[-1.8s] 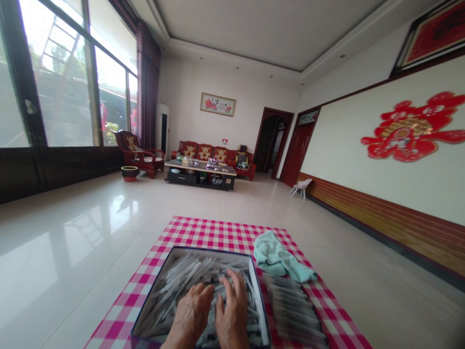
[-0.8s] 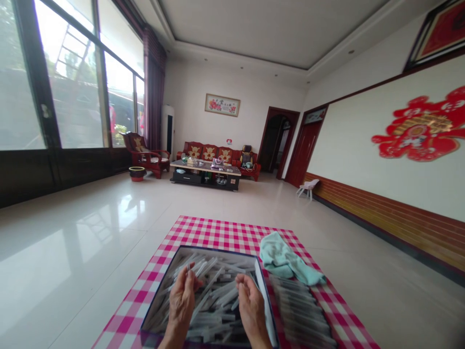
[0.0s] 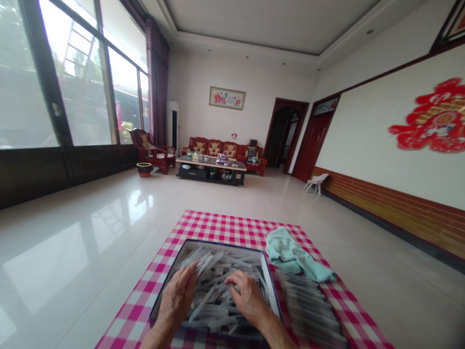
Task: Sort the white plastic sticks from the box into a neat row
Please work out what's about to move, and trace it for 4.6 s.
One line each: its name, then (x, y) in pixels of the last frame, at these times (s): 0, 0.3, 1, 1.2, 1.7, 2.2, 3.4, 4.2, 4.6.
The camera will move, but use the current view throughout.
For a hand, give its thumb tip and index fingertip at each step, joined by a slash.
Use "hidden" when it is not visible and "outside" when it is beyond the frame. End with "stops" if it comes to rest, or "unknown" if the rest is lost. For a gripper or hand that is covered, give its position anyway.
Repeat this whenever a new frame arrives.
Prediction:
translucent white plastic pen tube: (190, 273) (188, 277) (196, 274) (216, 275) (230, 278) (229, 285) (228, 291) (295, 254) (299, 276)
left hand: (195, 274)/(199, 264) (193, 272)/(195, 264) (196, 276)/(203, 268) (210, 283)/(215, 274) (222, 288)/(229, 277) (223, 290)/(228, 295) (221, 292)/(222, 305) (222, 290)/(222, 268) (221, 289)/(222, 271)
right hand: (235, 286)/(224, 285) (217, 291)/(215, 297) (221, 284)/(216, 283) (230, 275)/(226, 267) (240, 272)/(238, 268) (234, 279)/(232, 277) (232, 279)/(231, 284) (291, 256)/(287, 250) (297, 279)/(289, 280)

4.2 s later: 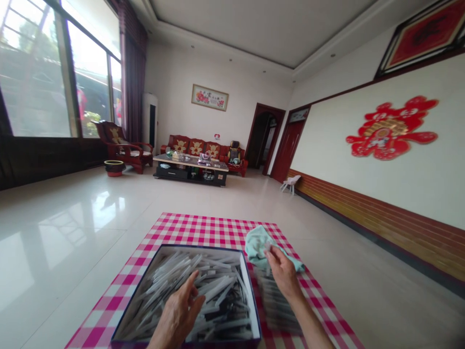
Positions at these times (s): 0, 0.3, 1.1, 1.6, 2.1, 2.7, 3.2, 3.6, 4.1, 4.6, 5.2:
translucent white plastic pen tube: (270, 251) (274, 271) stops
translucent white plastic pen tube: hidden hidden hidden hidden hidden hidden (193, 280) (193, 285) (199, 288) (205, 285) (182, 278)
thin pen refill: hidden hidden hidden hidden hidden hidden (220, 272) (236, 264) (219, 275) (209, 281) hidden
left hand: (199, 295)/(200, 272) (198, 294)/(200, 275) (181, 284)/(185, 274) (184, 285)/(190, 277) (193, 292)/(199, 290) (184, 289)/(189, 279) (189, 285)/(192, 292) (191, 290)/(196, 287) (197, 293)/(203, 290) (198, 295)/(204, 283) (181, 281)/(183, 267)
right hand: (267, 253)/(264, 248) (272, 275)/(266, 276) (227, 281)/(219, 279) (221, 287)/(212, 289) (216, 282)/(207, 282) (206, 302)/(199, 305) (216, 273)/(213, 273) (239, 262)/(238, 264) (232, 263)/(233, 264) (214, 273)/(211, 277) (207, 287)/(199, 290)

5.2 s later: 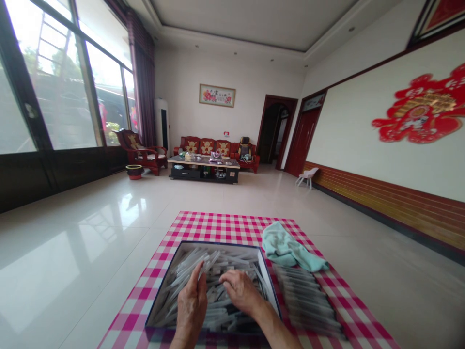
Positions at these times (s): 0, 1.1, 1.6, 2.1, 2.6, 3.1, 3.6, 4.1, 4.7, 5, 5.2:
translucent white plastic pen tube: (203, 272) (203, 272) (205, 272) (204, 272) (206, 273) (215, 275) (216, 278) (214, 281) stops
left hand: (203, 275)/(203, 262) (203, 275)/(204, 264) (204, 276)/(204, 264) (204, 278)/(205, 265) (207, 276)/(208, 268) (216, 279)/(220, 276) (217, 283)/(222, 287) (210, 285)/(214, 290) stops
right hand: (227, 282)/(220, 285) (220, 296)/(212, 300) (222, 295)/(215, 299) (223, 296)/(216, 294) (221, 293)/(214, 292) (225, 268)/(221, 267) (223, 274)/(218, 273) (220, 280)/(216, 276) (220, 276)/(219, 289) (223, 271)/(222, 288) (222, 276)/(220, 286)

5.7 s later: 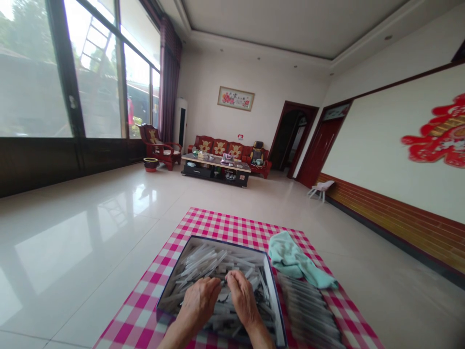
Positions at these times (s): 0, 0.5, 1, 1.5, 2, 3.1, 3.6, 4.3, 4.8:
translucent white plastic pen tube: (222, 281) (222, 284) (221, 284) (221, 285) (221, 285) (220, 283) (225, 289) (207, 272) (210, 279)
left hand: (217, 285)/(218, 293) (217, 286)/(218, 295) (217, 288)/(218, 295) (217, 289)/(218, 297) (217, 290)/(219, 297) (214, 285)/(218, 290) (216, 290)/(222, 292) (212, 272)/(212, 265) (207, 273)/(218, 271)
right hand: (230, 273)/(226, 283) (229, 273)/(227, 286) (227, 274)/(226, 289) (227, 277)/(225, 289) (224, 275)/(225, 292) (228, 288)/(219, 282) (234, 291)/(228, 293) (230, 286)/(225, 288) (228, 288)/(223, 283)

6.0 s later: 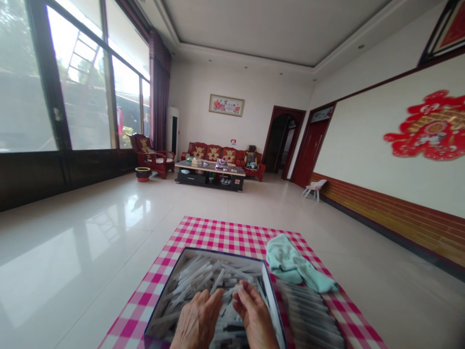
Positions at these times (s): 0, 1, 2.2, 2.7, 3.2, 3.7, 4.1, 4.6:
translucent white plastic pen tube: (227, 294) (225, 299) (227, 298) (229, 285) (298, 280) (300, 290) stops
left hand: (218, 302)/(224, 292) (217, 303)/(221, 302) (212, 305)/(219, 301) (216, 304)/(220, 276) (217, 306)/(221, 281) (215, 308)/(220, 286) (210, 305)/(216, 304) (208, 305)/(212, 314)
right hand: (241, 288)/(240, 283) (233, 293)/(229, 289) (230, 299)/(227, 298) (224, 288)/(219, 288) (299, 283)/(293, 279) (310, 305)/(298, 297) (295, 298)/(283, 291) (240, 301)/(231, 303)

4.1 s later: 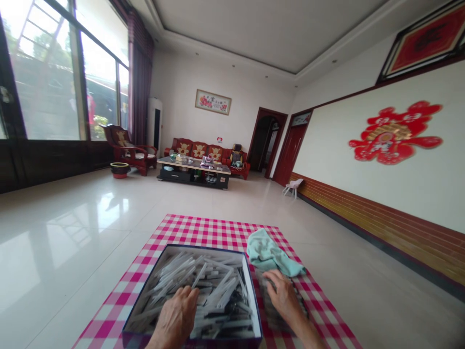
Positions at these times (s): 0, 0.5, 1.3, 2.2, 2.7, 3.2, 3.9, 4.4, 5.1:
translucent white plastic pen tube: hidden hidden hidden (203, 303) (201, 287) (201, 285) (214, 260) (215, 265) (218, 274)
thin pen refill: hidden hidden hidden hidden hidden hidden (234, 254) (228, 260) (224, 273)
left hand: (192, 297)/(198, 296) (190, 297)/(194, 305) (195, 300)/(199, 305) (195, 308)/(194, 320) (186, 302)/(193, 292) (192, 299)/(195, 289) (208, 268)/(214, 256) (207, 270)/(216, 262) (212, 282)/(216, 272)
right hand: (269, 282)/(260, 278) (221, 291)/(213, 293) (215, 298)/(208, 283) (212, 294)/(208, 294) (228, 313)/(217, 316) (225, 318)/(215, 323) (235, 250)/(239, 243) (242, 248)/(250, 243) (227, 269)/(223, 271)

